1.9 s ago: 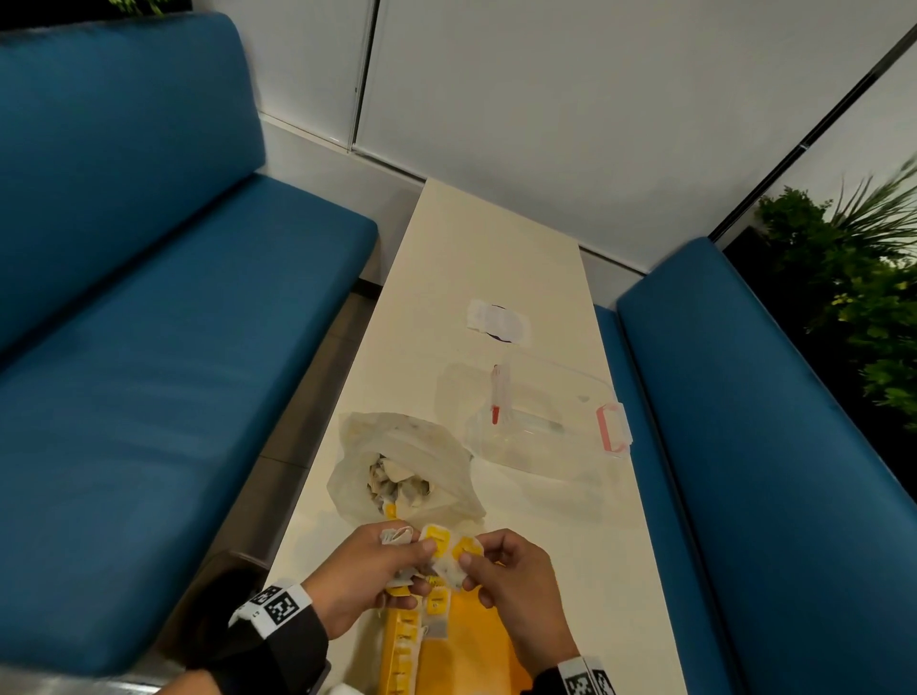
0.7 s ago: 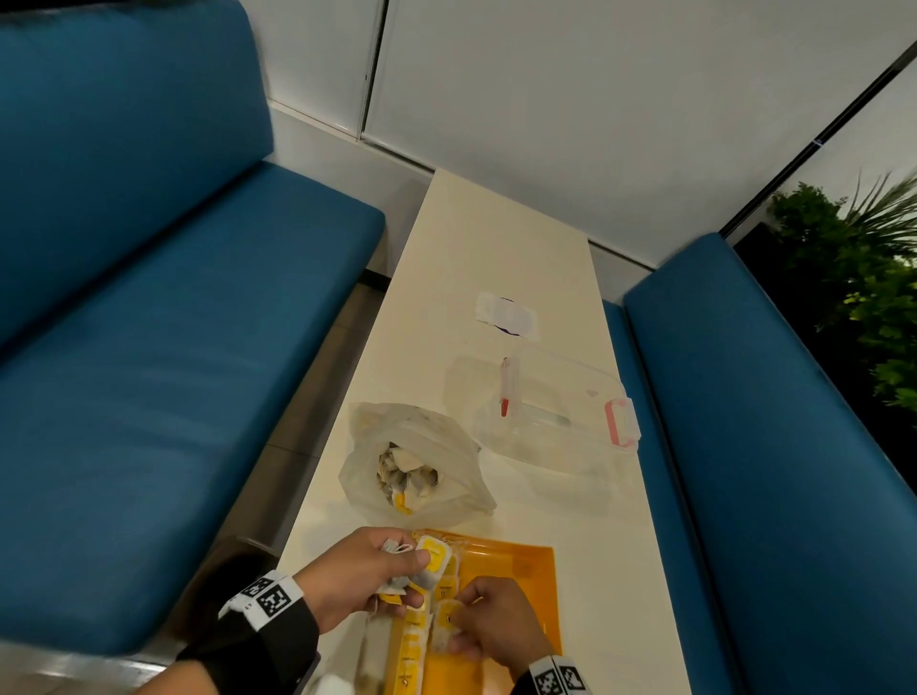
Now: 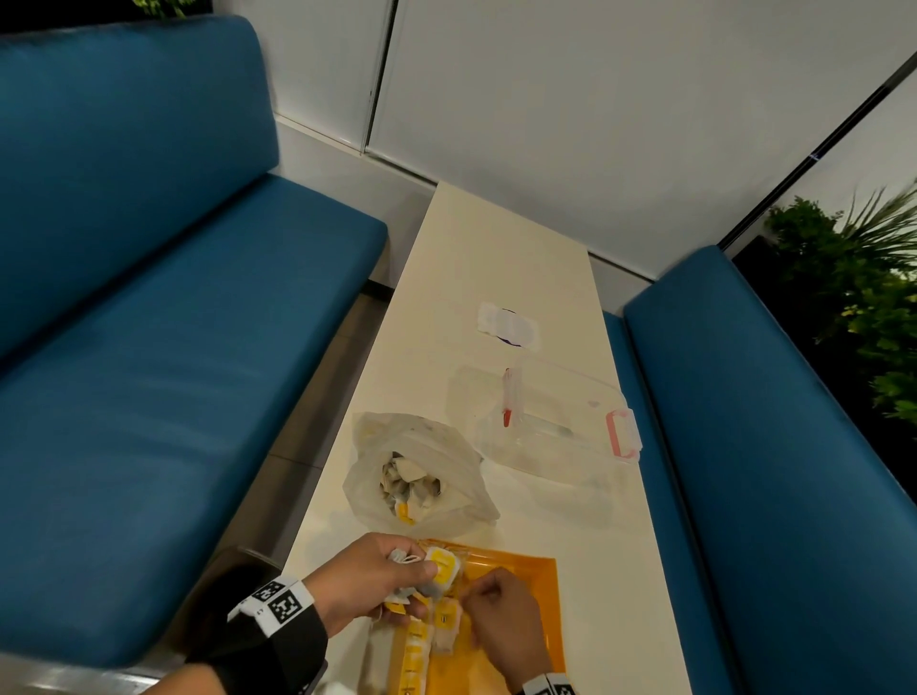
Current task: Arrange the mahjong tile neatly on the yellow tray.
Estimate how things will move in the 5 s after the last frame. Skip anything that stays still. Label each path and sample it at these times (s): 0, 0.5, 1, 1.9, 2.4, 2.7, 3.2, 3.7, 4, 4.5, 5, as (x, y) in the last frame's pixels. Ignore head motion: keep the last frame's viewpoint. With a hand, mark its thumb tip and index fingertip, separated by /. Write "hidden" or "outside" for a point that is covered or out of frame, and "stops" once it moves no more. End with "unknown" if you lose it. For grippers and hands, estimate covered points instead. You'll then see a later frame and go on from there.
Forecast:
yellow-tagged tea bag: (443, 569) (454, 566) (466, 624) (445, 630) (444, 640) stops
yellow-tagged tea bag: hidden hidden hidden hidden hidden hidden (428, 571) (431, 574) (438, 576) (458, 567) (462, 574)
yellow-tagged tea bag: (397, 602) (407, 607) (386, 612) (391, 615) (398, 598) (413, 584) (405, 590) (401, 591) (397, 596) (391, 606) hidden
left hand: (438, 563)/(432, 572) (449, 582)/(447, 578) (430, 591)/(433, 580) (438, 593)/(437, 587) (438, 531)/(437, 573) (431, 517)/(452, 561) (437, 538)/(449, 556) (440, 558)/(449, 557) (440, 559)/(456, 558) (438, 562)/(453, 560) (440, 564)/(447, 576)
right hand: (458, 599)/(467, 601) (457, 565)/(460, 568) (469, 622)/(479, 617) (443, 631)/(454, 624) (451, 616)/(462, 606) (424, 608)/(431, 584) (456, 578)/(456, 551) (443, 585)/(445, 564) (446, 588)/(454, 577) (466, 577)/(471, 570) (475, 575)/(481, 576)

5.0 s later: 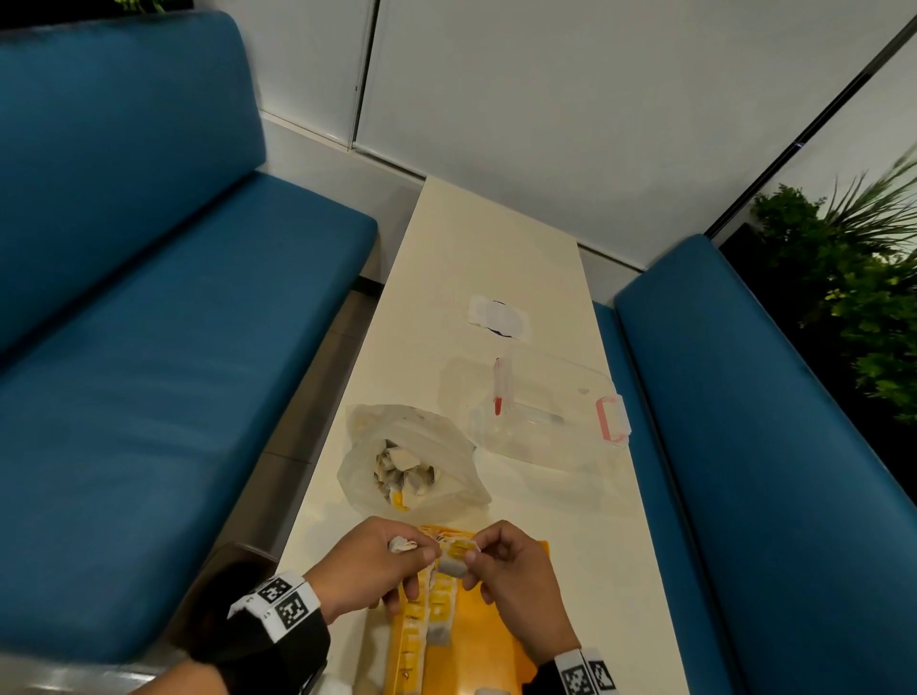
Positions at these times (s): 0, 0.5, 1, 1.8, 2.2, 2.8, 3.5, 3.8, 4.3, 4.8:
yellow-tagged tea bag: (456, 556) (446, 634) (437, 647) (439, 640) (439, 640) (439, 640) (439, 640) hidden hidden hidden
yellow-tagged tea bag: hidden hidden hidden (391, 578) (409, 578) (430, 585) (456, 586) (455, 646) (439, 653) (436, 652)
yellow-tagged tea bag: hidden hidden hidden (368, 604) (387, 605) (388, 601) hidden hidden hidden hidden
left hand: (434, 547)/(441, 558) (412, 577)/(422, 581) (413, 590)/(420, 585) (417, 528)/(427, 568) (429, 523)/(441, 581) (439, 559)/(438, 558) (436, 580)/(436, 573) (415, 613)/(420, 584) stops
right hand: (469, 557)/(474, 558) (451, 636)/(459, 625) (442, 639)/(449, 628) (443, 581)/(447, 566) (424, 576)/(425, 575) (441, 583)/(440, 575) (465, 578)/(469, 578) (456, 641)/(464, 633) (437, 646)/(450, 636) (442, 649)/(449, 628)

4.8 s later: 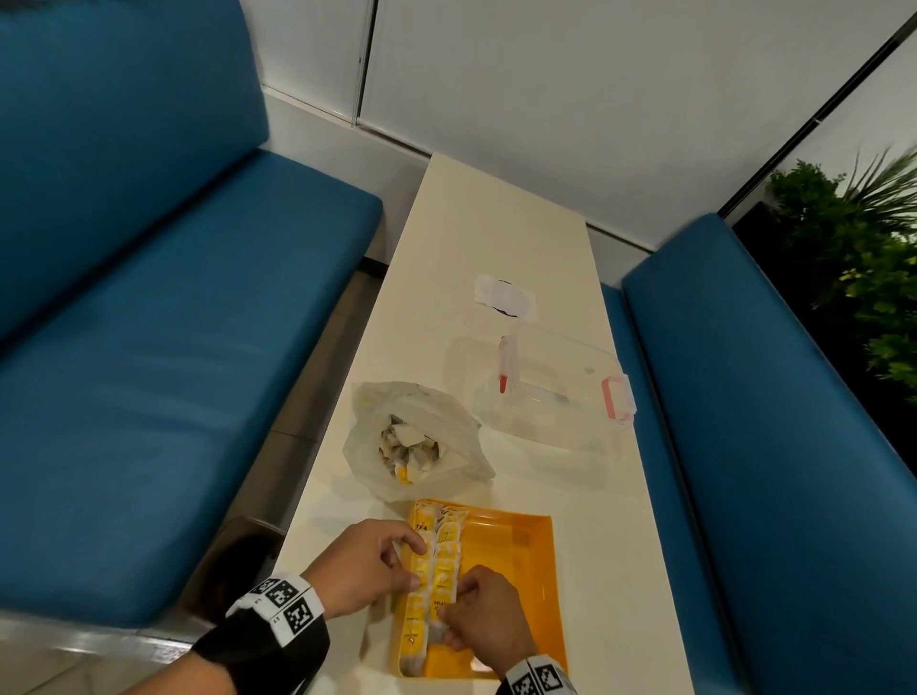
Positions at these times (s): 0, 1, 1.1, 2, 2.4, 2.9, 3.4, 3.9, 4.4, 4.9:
translucent plastic bag of tea bags: (415, 440) (415, 440) (415, 440) (415, 440) (415, 440) (415, 440) (415, 440) (415, 440) (415, 440) (427, 423)
yellow-tagged tea bag: hidden (411, 558) (415, 557) (441, 533) (455, 539) (446, 632) (440, 635) (439, 631) (444, 614) (444, 614)
left hand: (419, 585)/(423, 557) (415, 490)/(443, 524) (423, 498)/(447, 525) (445, 547)/(435, 541) (429, 563)/(429, 543) (412, 599)/(420, 564) (416, 599)/(422, 563) (415, 601)/(421, 563) (421, 460)/(431, 455) (413, 433)/(422, 408)
right hand: (446, 617)/(453, 597) (416, 580)/(414, 550) (413, 583)/(407, 560) (445, 546)/(449, 531) (467, 536)/(472, 544) (451, 628)/(455, 622) (439, 633)/(453, 620) (425, 633)/(441, 623) (465, 486)/(496, 462) (484, 427)/(478, 432)

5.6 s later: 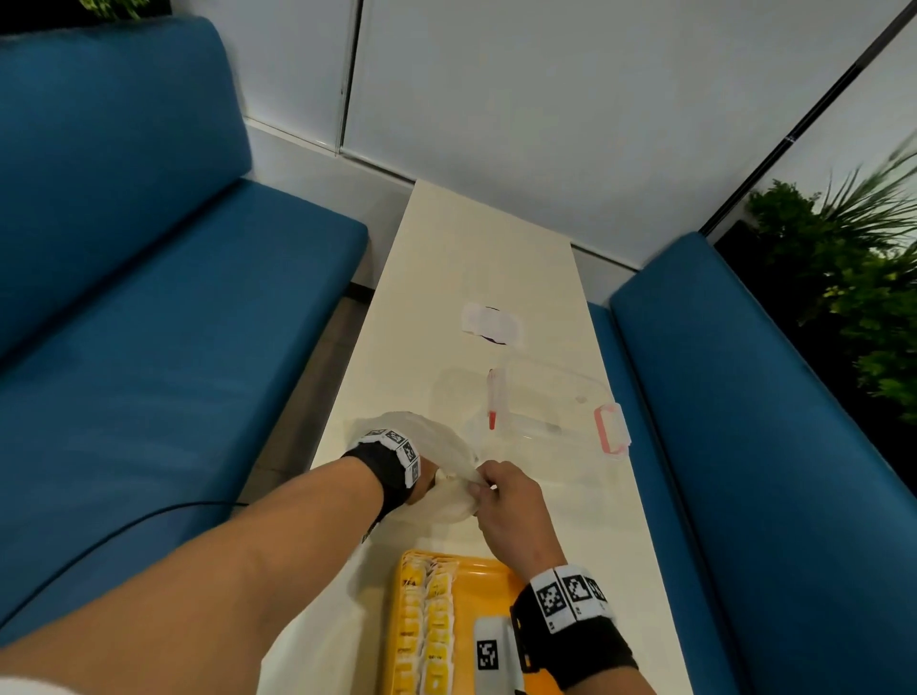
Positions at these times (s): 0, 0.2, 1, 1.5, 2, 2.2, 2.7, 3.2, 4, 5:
translucent plastic bag of tea bags: (426, 459) (426, 459) (426, 472) (422, 472) (426, 464) (427, 465) (429, 475) (412, 479) stops
bunch of yellow-tagged tea bags: hidden hidden hidden hidden hidden hidden (406, 474) (394, 476) (401, 507) (393, 588)
left hand: (417, 479)/(416, 484) (417, 477)/(414, 463) (424, 490)/(432, 471) (428, 495)/(440, 458) (445, 469)/(440, 476) (444, 474)/(438, 480) (421, 454)/(431, 433) (399, 448)/(405, 431) (398, 496)/(411, 490) (393, 545)/(423, 563)
right hand: (475, 481)/(467, 484) (475, 483)/(467, 490) (476, 493)/(466, 497) (472, 491)/(460, 494) (485, 481)/(473, 486) (491, 472)/(482, 484) (479, 480)/(476, 496) (473, 508)/(476, 500) (414, 568)/(431, 503) (381, 604)/(382, 553)

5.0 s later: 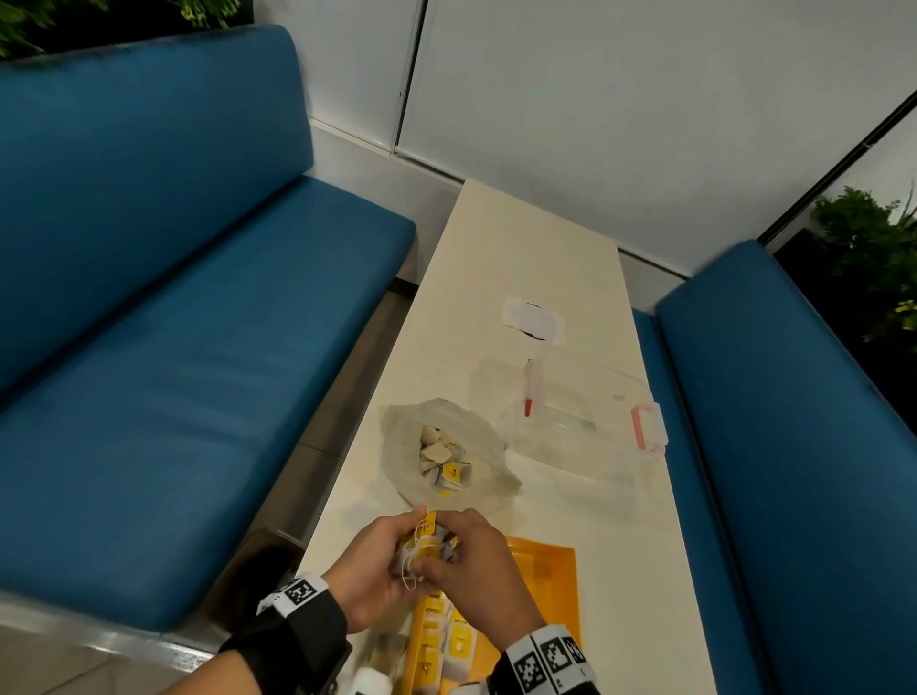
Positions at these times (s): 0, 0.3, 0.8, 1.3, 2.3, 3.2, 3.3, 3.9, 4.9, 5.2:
bunch of yellow-tagged tea bags: (426, 547) (420, 548) (400, 559) (345, 552) (370, 567) (405, 574) (402, 573) (425, 593) (428, 595) (426, 582)
yellow-tagged tea bag: hidden hidden hidden (382, 655) (402, 565) (469, 565) (477, 598) (460, 666) (459, 664) (464, 673)
left hand: (428, 509)/(454, 530) (419, 506)/(444, 523) (409, 515)/(434, 539) (366, 526)/(374, 529) (386, 554)/(403, 541) (428, 562)/(438, 553) (422, 561)/(431, 554) (450, 589)/(455, 580) (454, 585)/(459, 583) (449, 559)/(457, 564)
right hand: (415, 559)/(418, 515) (408, 557)/(413, 513) (390, 563)/(396, 528) (384, 593)/(397, 565) (412, 570)/(419, 559) (483, 568)/(478, 568) (489, 589)/(484, 593) (466, 665)/(468, 655) (461, 649)/(463, 639) (451, 616)/(447, 586)

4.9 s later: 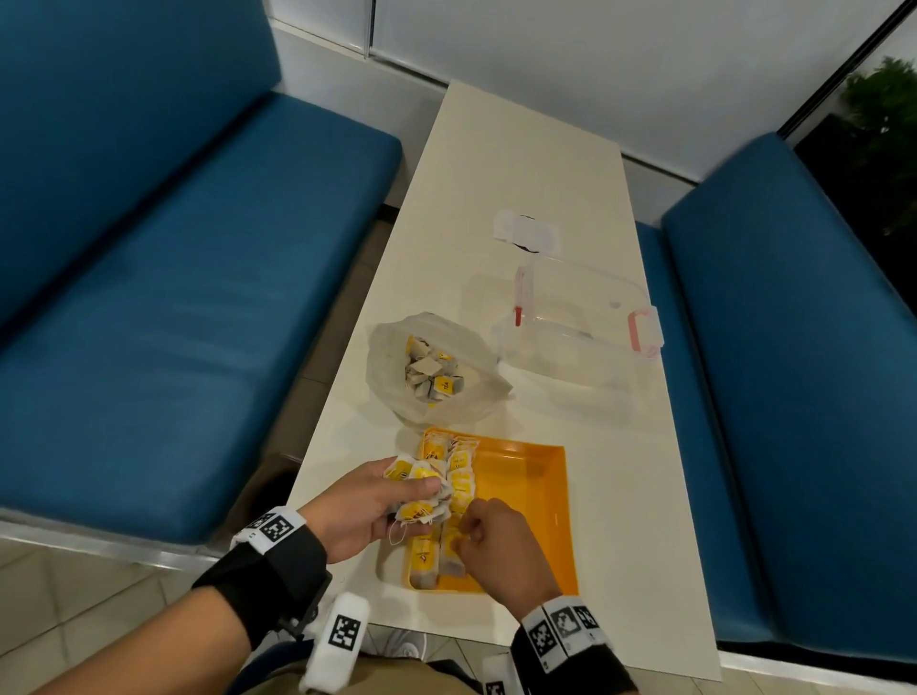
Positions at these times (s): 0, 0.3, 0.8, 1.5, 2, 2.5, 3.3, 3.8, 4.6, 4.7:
yellow plastic tray: (493, 513) (493, 513) (493, 513) (493, 513) (493, 513) (493, 513) (461, 515) (452, 522) stops
bunch of yellow-tagged tea bags: (418, 490) (415, 478) (419, 480) (413, 476) (420, 478) (420, 480) (377, 491) (407, 486) (409, 471) (409, 470)
yellow-tagged tea bag: hidden hidden hidden (483, 514) (461, 559) (453, 567) (409, 578) stops
left hand: (441, 479)/(448, 480) (436, 457)/(446, 463) (442, 460)/(446, 465) (435, 460)/(440, 459) (441, 463)/(447, 464) (445, 468)/(448, 465) (399, 482)/(406, 476) (429, 472)/(437, 464) (433, 440)/(432, 447) (432, 442)/(434, 451)
right hand: (456, 538)/(457, 530) (439, 507)/(434, 480) (444, 506)/(445, 500) (489, 512)/(494, 507) (469, 557)/(468, 546) (452, 575)/(461, 549) (530, 486)/(529, 479) (458, 473)/(451, 450) (429, 483)/(418, 471) (433, 479)/(429, 474)

